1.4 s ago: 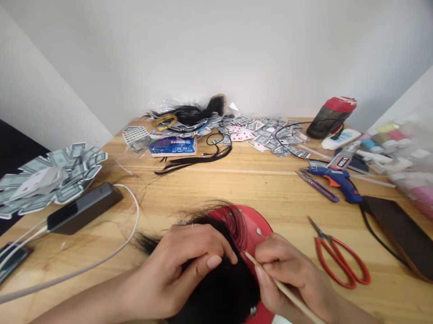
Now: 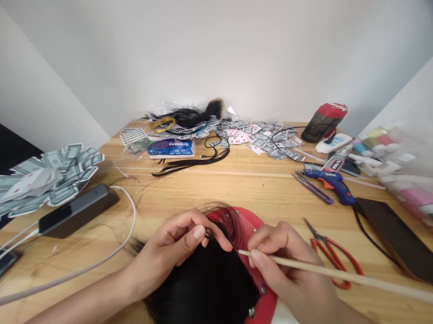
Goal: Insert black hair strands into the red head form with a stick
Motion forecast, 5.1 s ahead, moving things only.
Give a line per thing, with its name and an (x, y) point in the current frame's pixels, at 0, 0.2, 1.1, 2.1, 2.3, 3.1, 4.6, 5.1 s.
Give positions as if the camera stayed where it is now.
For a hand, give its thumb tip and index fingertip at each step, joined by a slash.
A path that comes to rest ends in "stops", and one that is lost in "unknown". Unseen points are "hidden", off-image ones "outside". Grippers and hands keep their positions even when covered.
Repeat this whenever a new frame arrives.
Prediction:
long wooden stick: (335, 274) (334, 260) (335, 237) (353, 224) (379, 191) (310, 274) hidden hidden
thin bunch of black hair strands: (208, 232) (207, 232) (211, 242) (107, 178) hidden hidden hidden hidden
left hand: (209, 225)/(213, 244) (207, 224)/(209, 243) (213, 233)/(224, 254) (107, 166)/(114, 181) (181, 280)/(187, 281) (211, 294)/(224, 290) unknown
right hand: (252, 249)/(261, 263) (252, 244)/(264, 257) (260, 241)/(271, 266) (271, 209)/(280, 228) (330, 161)/(336, 168) (259, 216)/(242, 214) unknown

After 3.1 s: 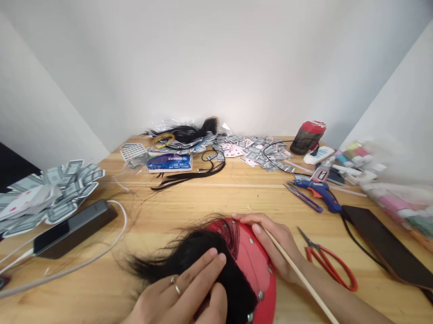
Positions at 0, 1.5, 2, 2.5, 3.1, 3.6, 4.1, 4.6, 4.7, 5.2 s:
long wooden stick: (301, 276) hidden hidden hidden outside outside outside outside outside outside

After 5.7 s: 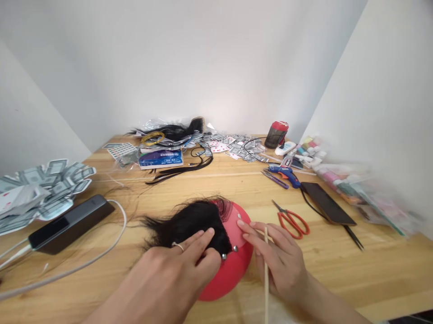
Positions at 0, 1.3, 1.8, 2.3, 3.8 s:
long wooden stick: (267, 277) (285, 226) (249, 235) stops
left hand: (174, 276)/(207, 270) (227, 246)/(228, 252) unknown
right hand: (263, 250)/(243, 238) (239, 219)/(242, 219) (234, 228)/(238, 242) (236, 227)/(236, 238) (237, 229)/(237, 238)

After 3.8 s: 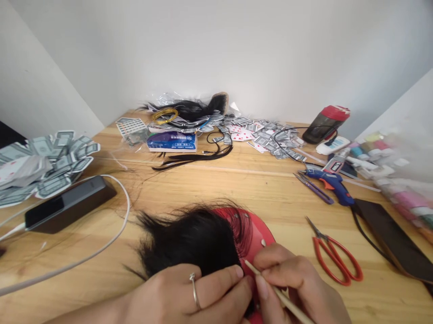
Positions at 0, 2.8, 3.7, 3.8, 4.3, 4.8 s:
long wooden stick: (281, 295) (309, 299) (404, 305) (411, 308) (422, 297) (402, 282)
right hand: (260, 274)/(260, 295) (261, 264)/(267, 273) (261, 252)/(272, 271) (261, 253)/(273, 272) (263, 251)/(272, 268) (264, 250)/(271, 264)

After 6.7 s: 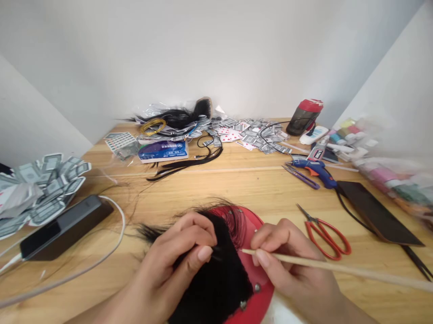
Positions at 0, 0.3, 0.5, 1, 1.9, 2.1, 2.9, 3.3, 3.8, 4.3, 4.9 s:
long wooden stick: (337, 267) (284, 305) (311, 322) (316, 218) outside outside (413, 278) (346, 222) (308, 206) (272, 259) (269, 255)
thin bunch of black hair strands: (215, 253) (221, 241) (225, 234) (236, 212) (245, 204) (245, 201) (214, 194) (200, 168) (109, 146) (212, 182) (213, 193)
left hand: (208, 243)/(214, 263) (214, 256)/(220, 270) (213, 254)/(221, 266) (237, 221)/(244, 245) (240, 214)/(246, 227) (238, 211)/(245, 223) (193, 186)/(189, 203) (155, 151)/(143, 161) (103, 132)/(98, 140) (209, 192)/(213, 208) (208, 192)/(209, 208)
right hand: (256, 248)/(265, 258) (257, 268)/(257, 291) (258, 263)/(260, 283) (251, 249)/(257, 250) (282, 290)/(248, 269) (275, 238)/(266, 221) (259, 200)/(268, 214) (256, 181)/(261, 193) (261, 168)/(261, 178) (227, 186)/(227, 198) (217, 192)/(216, 203)

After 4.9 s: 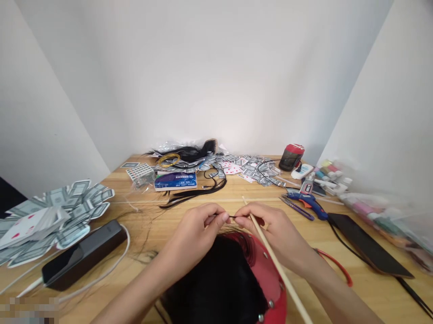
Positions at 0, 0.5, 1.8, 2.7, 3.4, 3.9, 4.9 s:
long wooden stick: (277, 265) (308, 244) (267, 257) (273, 264) (306, 260) (306, 222) (285, 268)
thin bunch of black hair strands: (231, 217) (223, 202) (214, 198) (231, 222) (230, 211) (221, 197) (241, 219)
left hand: (229, 215)/(228, 229) (214, 193)/(211, 208) (210, 193)/(211, 201) (230, 216)/(234, 229) (225, 206)/(223, 220) (207, 189)/(201, 204) (235, 215)/(238, 233)
right hand: (234, 216)/(233, 225) (243, 207)/(250, 221) (242, 213)/(241, 219) (238, 222)/(232, 225) (245, 210)/(244, 219) (252, 199)/(250, 209) (253, 216)/(251, 222)

